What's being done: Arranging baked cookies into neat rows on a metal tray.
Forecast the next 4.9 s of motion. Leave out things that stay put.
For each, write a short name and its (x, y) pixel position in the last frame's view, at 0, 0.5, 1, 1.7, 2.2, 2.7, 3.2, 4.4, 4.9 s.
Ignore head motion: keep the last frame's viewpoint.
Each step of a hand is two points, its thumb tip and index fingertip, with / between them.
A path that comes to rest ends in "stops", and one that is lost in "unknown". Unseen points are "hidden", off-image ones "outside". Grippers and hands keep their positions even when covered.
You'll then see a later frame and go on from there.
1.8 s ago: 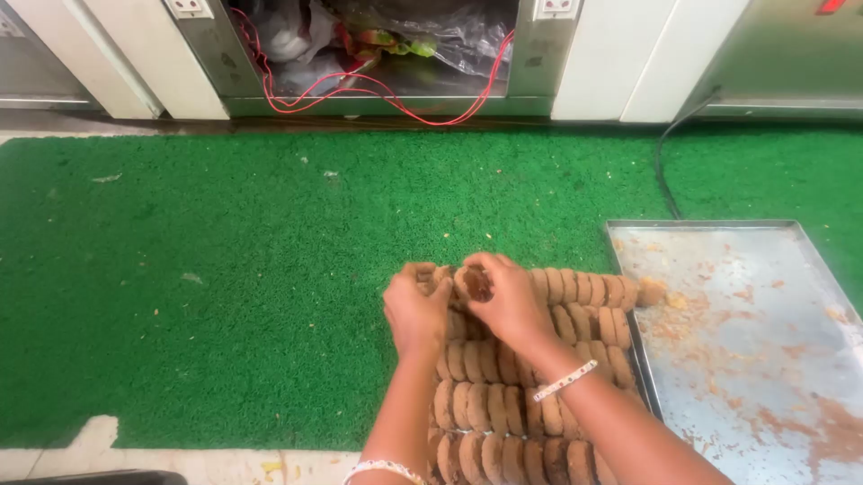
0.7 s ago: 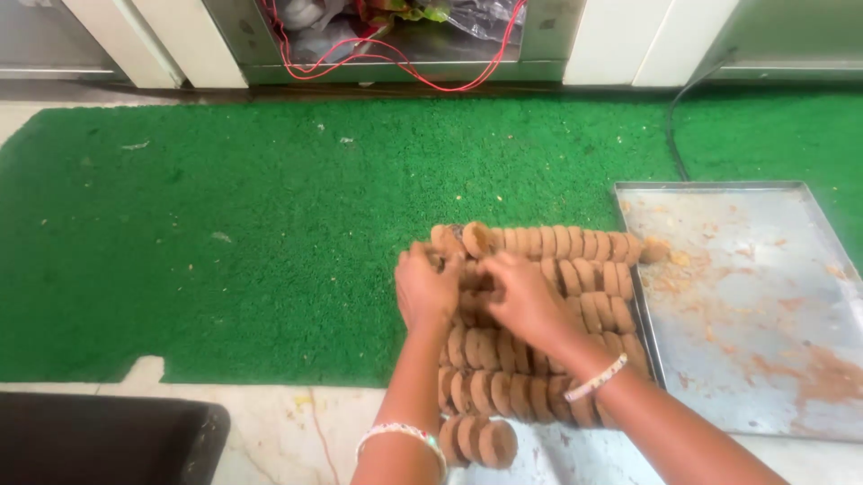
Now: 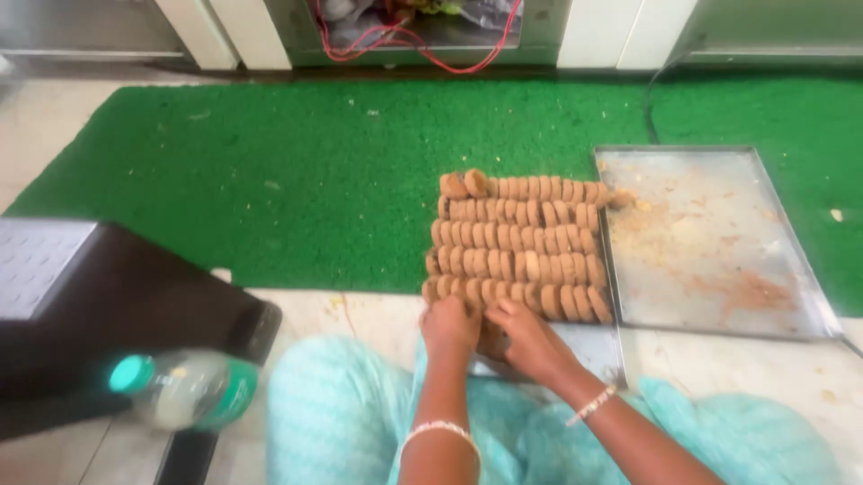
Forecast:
round brown cookie: (492, 339) (495, 350) (498, 361) (510, 240) (514, 199) (502, 193) (500, 189) (495, 187) (492, 189)
left hand: (475, 304)/(463, 312) (482, 342)/(475, 328) (479, 337)/(472, 321) (502, 242)/(487, 233) (485, 195)/(468, 173) (481, 187)/(476, 172) (484, 184)/(478, 176) (493, 189)/(482, 172) (490, 208)/(465, 183)
right hand: (514, 340)/(489, 315) (499, 345)/(482, 318) (504, 343)/(488, 323) (501, 250)/(508, 230) (507, 212)/(509, 186) (496, 203)/(496, 175) (495, 201)/(489, 175) (496, 198)/(488, 168) (500, 216)/(500, 185)

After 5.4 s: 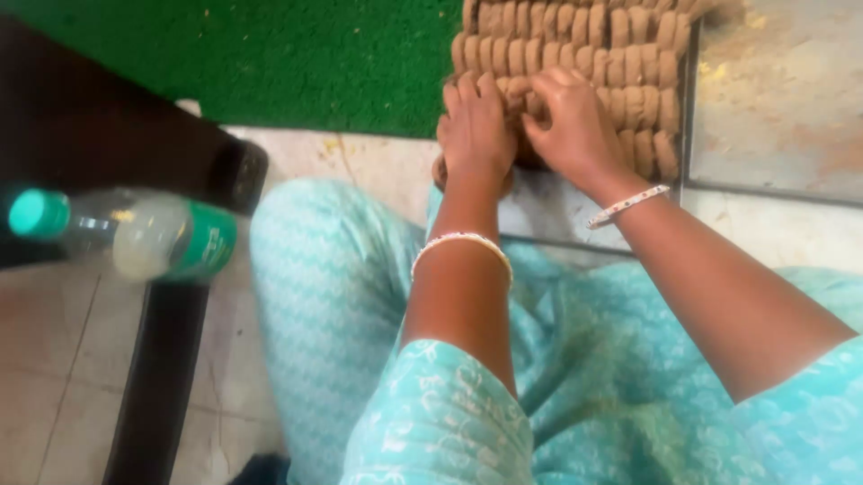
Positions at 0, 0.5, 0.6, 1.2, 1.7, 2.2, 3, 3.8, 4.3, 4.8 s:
round brown cookie: hidden (507, 191) (509, 191) (512, 174) (554, 64) outside outside outside outside outside
left hand: (508, 118)/(490, 88) (482, 183)/(482, 153) (483, 184)/(483, 155) (492, 186)/(493, 145) (493, 64)/(506, 47) outside outside outside outside outside
right hand: (526, 114)/(521, 89) (509, 193)/(493, 151) (509, 212)/(494, 153) (500, 200)/(503, 133) (540, 83)/(551, 28) outside outside outside outside (568, 7)/outside

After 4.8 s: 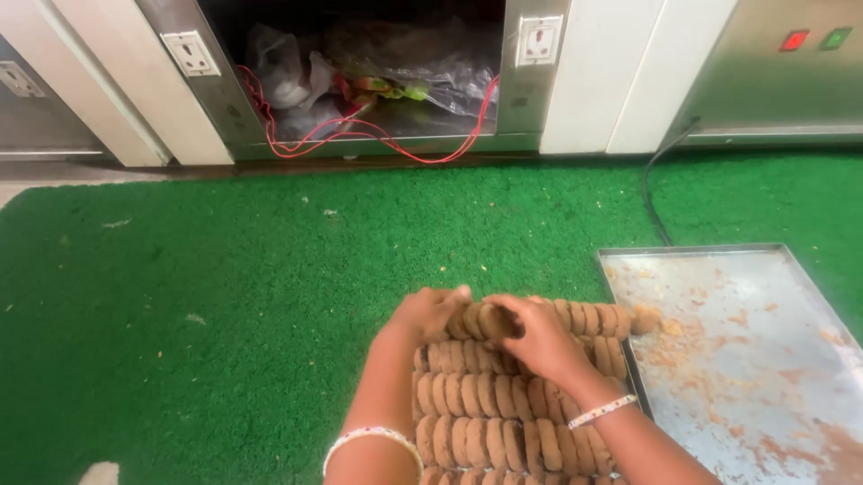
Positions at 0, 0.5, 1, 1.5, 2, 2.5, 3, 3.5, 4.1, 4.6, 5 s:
round brown cookie: hidden hidden hidden hidden outside outside outside outside (537, 385) (518, 321) (505, 311)
left hand: (465, 287)/(467, 304) (448, 345)/(472, 297) (474, 389)/(431, 317) outside/(436, 482) outside outside outside outside (509, 360)/(495, 373) (472, 344)/(484, 290) (472, 336)/(479, 288)
right hand: (506, 343)/(489, 300) (494, 342)/(482, 299) (493, 372)/(504, 333) outside outside outside outside outside (520, 398)/(536, 393) (521, 341)/(512, 295) (502, 330)/(495, 290)

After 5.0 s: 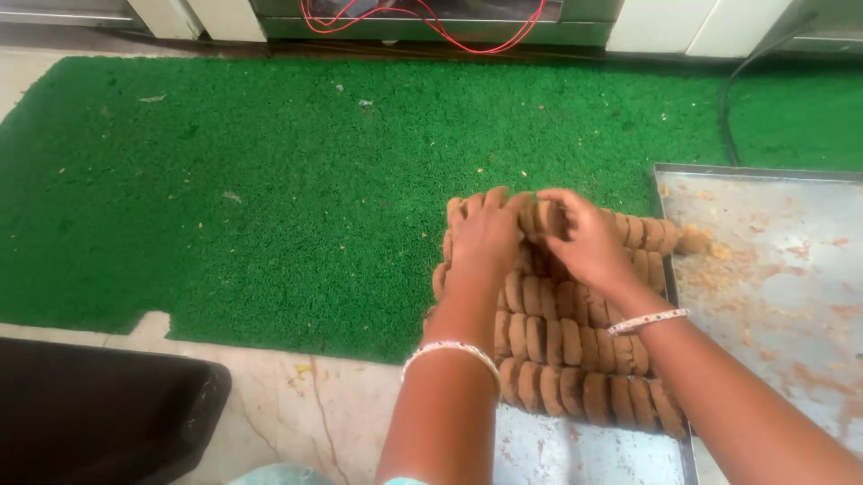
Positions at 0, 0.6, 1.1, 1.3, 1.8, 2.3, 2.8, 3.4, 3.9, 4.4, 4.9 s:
round brown cookie: hidden hidden hidden hidden hidden hidden (455, 435) (470, 451) (543, 331) (568, 223) (572, 203)
left hand: (509, 241)/(522, 192) (530, 240)/(527, 204) (532, 243)/(519, 211) (527, 241)/(519, 210) (520, 269)/(516, 198) (459, 339)/(443, 315) (449, 395)/(436, 380) (470, 412)/(438, 374) (518, 278)/(489, 246) (541, 241)/(511, 168) (548, 219)/(536, 174)
right hand: (542, 237)/(539, 195) (543, 245)/(538, 202) (551, 243)/(537, 205) (557, 239)/(538, 201) (534, 266)/(548, 194) (494, 346)/(503, 286) (462, 441)/(440, 415) (452, 467)/(450, 433) (525, 353)/(531, 289) (564, 246)/(567, 192) (560, 221)/(565, 176)

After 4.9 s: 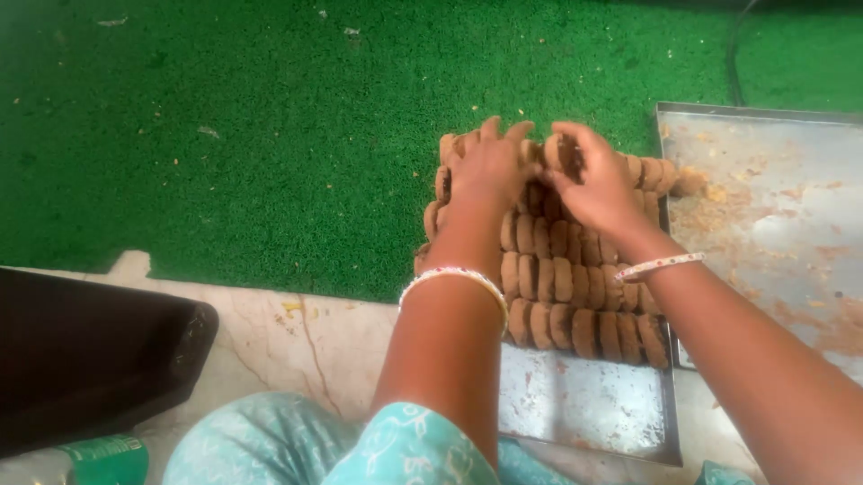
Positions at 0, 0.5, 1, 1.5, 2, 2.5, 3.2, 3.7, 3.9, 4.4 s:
round brown cookie: (561, 154) (562, 165) (559, 166) (560, 162) (564, 174) stops
left hand: (536, 171)/(527, 124) (537, 177)/(544, 142) (545, 176)/(546, 143) (538, 184)/(542, 145) (532, 198)/(536, 142) (487, 226)/(493, 176) (433, 327)/(436, 296) (424, 317)/(423, 293) (422, 298)/(421, 292) (430, 308)/(410, 289)
right hand: (548, 173)/(557, 126) (567, 187)/(559, 132) (577, 194)/(555, 139) (569, 189)/(553, 133) (570, 199)/(572, 136) (546, 251)/(539, 175) (480, 359)/(439, 310) (476, 377)/(443, 326) (472, 370)/(441, 323) (453, 358)/(434, 310)

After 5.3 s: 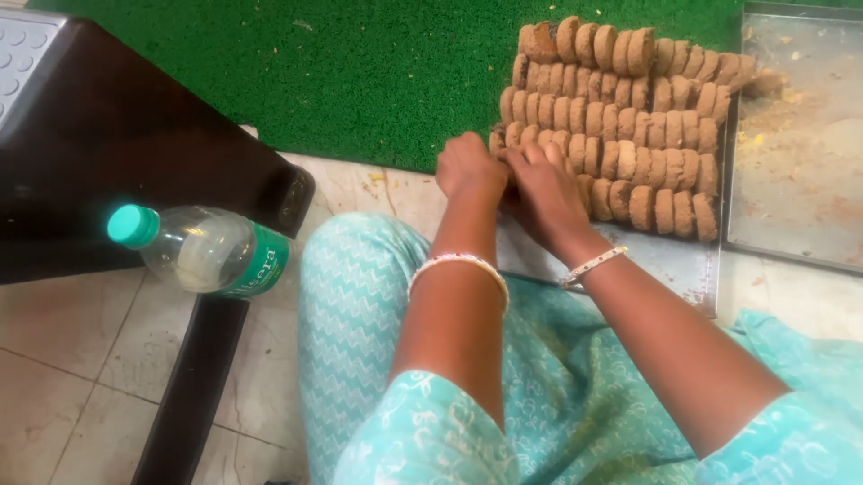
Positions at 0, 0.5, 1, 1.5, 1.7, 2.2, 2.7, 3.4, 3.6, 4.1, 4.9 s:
round brown cookie: (510, 186) (542, 147) (638, 87) (659, 52) (664, 44) (664, 46) (665, 46) (662, 51) (664, 49) (660, 58) (660, 58)
left hand: (506, 164)/(479, 160) (542, 117)/(507, 100) (566, 67)/(549, 32) (602, 34)/outside (620, 48)/outside (638, 64)/(642, 22) (647, 67)/(647, 22) (658, 62)/(653, 20) (656, 61)/(649, 27) (649, 80)/outside (504, 188)/(491, 165)
right hand: (501, 199)/(501, 158) (512, 155)/(527, 101) (629, 102)/(648, 48) (645, 69)/(663, 16) (648, 63)/(659, 17) (651, 64)/(658, 22) (668, 71)/(657, 18) (677, 70)/(659, 10) (655, 63)/(664, 25) (655, 83)/(691, 3) (531, 196)/(528, 146)

